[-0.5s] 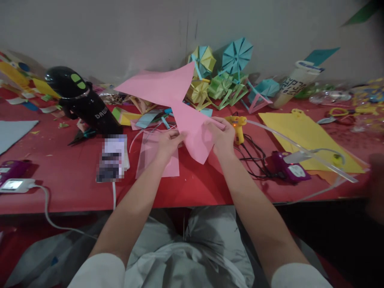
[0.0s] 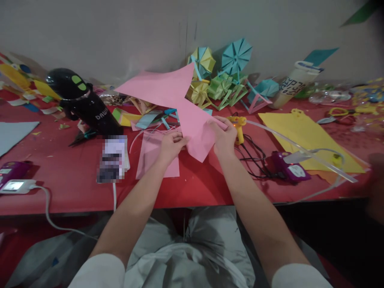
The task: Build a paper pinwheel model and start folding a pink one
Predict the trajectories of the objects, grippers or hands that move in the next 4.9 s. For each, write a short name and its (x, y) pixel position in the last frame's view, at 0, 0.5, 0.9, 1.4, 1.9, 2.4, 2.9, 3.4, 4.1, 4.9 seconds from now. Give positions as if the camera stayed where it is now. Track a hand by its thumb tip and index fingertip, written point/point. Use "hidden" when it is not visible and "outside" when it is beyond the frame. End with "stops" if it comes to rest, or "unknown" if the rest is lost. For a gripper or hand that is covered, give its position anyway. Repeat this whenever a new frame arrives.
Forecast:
pink origami paper square: (197, 130) (198, 128) (198, 128) (201, 125) (200, 126) (201, 126) (194, 132) (192, 140) (181, 156) (190, 165)
left hand: (192, 136)/(188, 139) (191, 139)/(188, 138) (189, 141)/(189, 139) (194, 142)/(191, 140) (194, 143)/(190, 142) (198, 142)/(189, 146) (187, 133)/(182, 141) (179, 128)/(176, 135) (168, 127)/(167, 135) (172, 126)/(175, 129)
right hand: (209, 120)/(211, 119) (210, 119)/(214, 118) (211, 119)/(214, 117) (213, 118)/(218, 117) (214, 118)/(216, 116) (214, 118)/(217, 116) (205, 123)/(208, 121) (199, 128)/(201, 126) (190, 147)/(188, 139) (186, 148)/(189, 148)

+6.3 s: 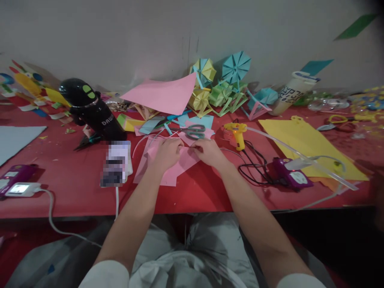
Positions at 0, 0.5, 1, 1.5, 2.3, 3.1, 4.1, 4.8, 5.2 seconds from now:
pink origami paper square: (184, 159) (183, 159) (179, 149) (183, 156) (187, 153) (192, 141) (188, 138) (187, 154) (190, 158)
left hand: (179, 148)/(183, 151) (180, 146)/(184, 149) (169, 142)/(173, 143) (184, 144)/(186, 146) (171, 143)/(172, 144) (165, 136)/(167, 137) (172, 137)/(167, 129) (182, 138)/(181, 140) (190, 152)/(188, 152)
right hand: (194, 149)/(189, 150) (192, 149)/(191, 151) (203, 140)/(202, 142) (191, 144)/(187, 147) (204, 135)/(200, 136) (209, 128)/(210, 128) (200, 138)/(205, 134) (194, 146)/(196, 147) (191, 148)/(193, 146)

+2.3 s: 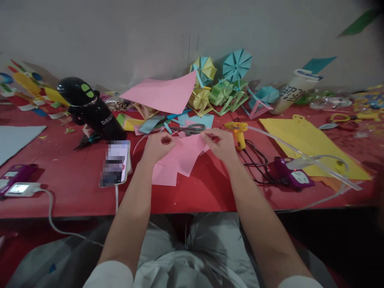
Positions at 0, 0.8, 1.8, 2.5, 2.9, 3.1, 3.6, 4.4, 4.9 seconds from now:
pink origami paper square: (187, 153) (192, 140) (188, 138) (187, 153) (190, 158) (187, 150) (189, 147) stops
left hand: (171, 143)/(172, 144) (165, 135)/(167, 136) (172, 137)/(167, 129) (182, 137)/(182, 139) (191, 151)/(189, 152) (186, 144)/(184, 144) (191, 143)/(187, 136) (194, 145)/(186, 135) (189, 141)/(186, 139)
right hand: (204, 135)/(201, 135) (210, 128)/(210, 127) (200, 137)/(206, 133) (194, 145)/(196, 146) (192, 147)/(193, 145) (199, 135)/(199, 142) (194, 140)/(196, 143) (192, 142)/(194, 144) (196, 143)/(196, 140)

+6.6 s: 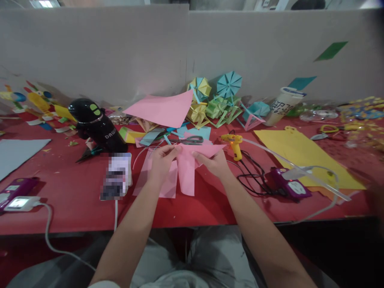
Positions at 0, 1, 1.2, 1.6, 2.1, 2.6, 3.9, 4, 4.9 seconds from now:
pink origami paper square: (188, 163) (189, 163) (190, 165) (191, 160) (192, 155) (193, 150) (185, 146) (184, 151) (190, 177)
left hand: (182, 148)/(181, 149) (182, 149)/(181, 150) (181, 149)/(179, 151) (186, 149)/(185, 152) (187, 150)/(186, 154) (186, 150)/(185, 157) (169, 150)/(172, 150) (167, 153)/(171, 153) (180, 160)/(185, 163)
right hand: (193, 153)/(192, 147) (193, 151)/(193, 149) (192, 152)/(193, 151) (195, 149)/(196, 152) (197, 145)/(199, 151) (201, 142)/(201, 148) (199, 146)/(199, 143) (197, 149)/(197, 144) (191, 164)/(192, 167)

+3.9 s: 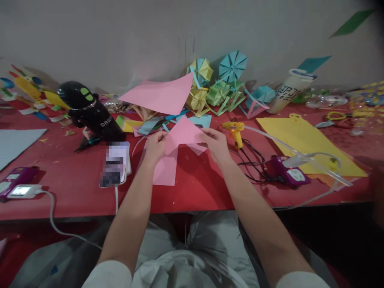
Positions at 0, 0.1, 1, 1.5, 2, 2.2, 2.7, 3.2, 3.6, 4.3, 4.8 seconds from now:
pink origami paper square: (184, 134) (183, 139) (188, 165) (182, 154) (184, 159) (184, 159) (188, 150) (189, 142) (188, 158) (193, 172) (174, 149)
left hand: (167, 139)/(171, 138) (165, 141)/(170, 142) (179, 149)/(184, 151) (168, 142)/(171, 143) (178, 145)/(181, 144) (180, 145)/(181, 146) (166, 142)/(166, 143) (161, 127)/(164, 129) (177, 142)/(174, 135) (189, 147)/(188, 151) (159, 131)/(159, 133)
right hand: (198, 134)/(198, 131) (196, 137)/(196, 132) (190, 152)/(191, 155) (198, 143)/(198, 146) (190, 147)/(187, 149) (190, 146)/(185, 148) (200, 140)/(195, 141) (202, 133)/(200, 132) (194, 144)/(194, 143) (190, 152)/(194, 155) (197, 148)/(198, 151)

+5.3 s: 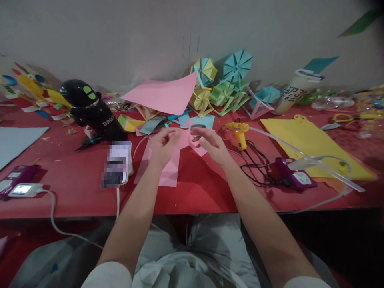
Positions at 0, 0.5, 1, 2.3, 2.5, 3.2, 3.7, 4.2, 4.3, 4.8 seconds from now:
pink origami paper square: (182, 139) (183, 149) (185, 160) (176, 143) (181, 141) (189, 162) (186, 168) stops
left hand: (179, 131)/(182, 133) (177, 134)/(172, 126) (182, 146)/(183, 146) (167, 132)/(167, 134) (172, 133)/(172, 133) (186, 148)/(190, 143) unknown
right hand: (200, 137)/(193, 135) (196, 141)/(192, 143) (193, 150)/(193, 151) (208, 147)/(209, 149) (198, 148)/(194, 143) (197, 146)/(201, 147) (194, 155)/(196, 152) (193, 148)/(199, 151) (194, 146)/(199, 151) (194, 150)/(198, 154)

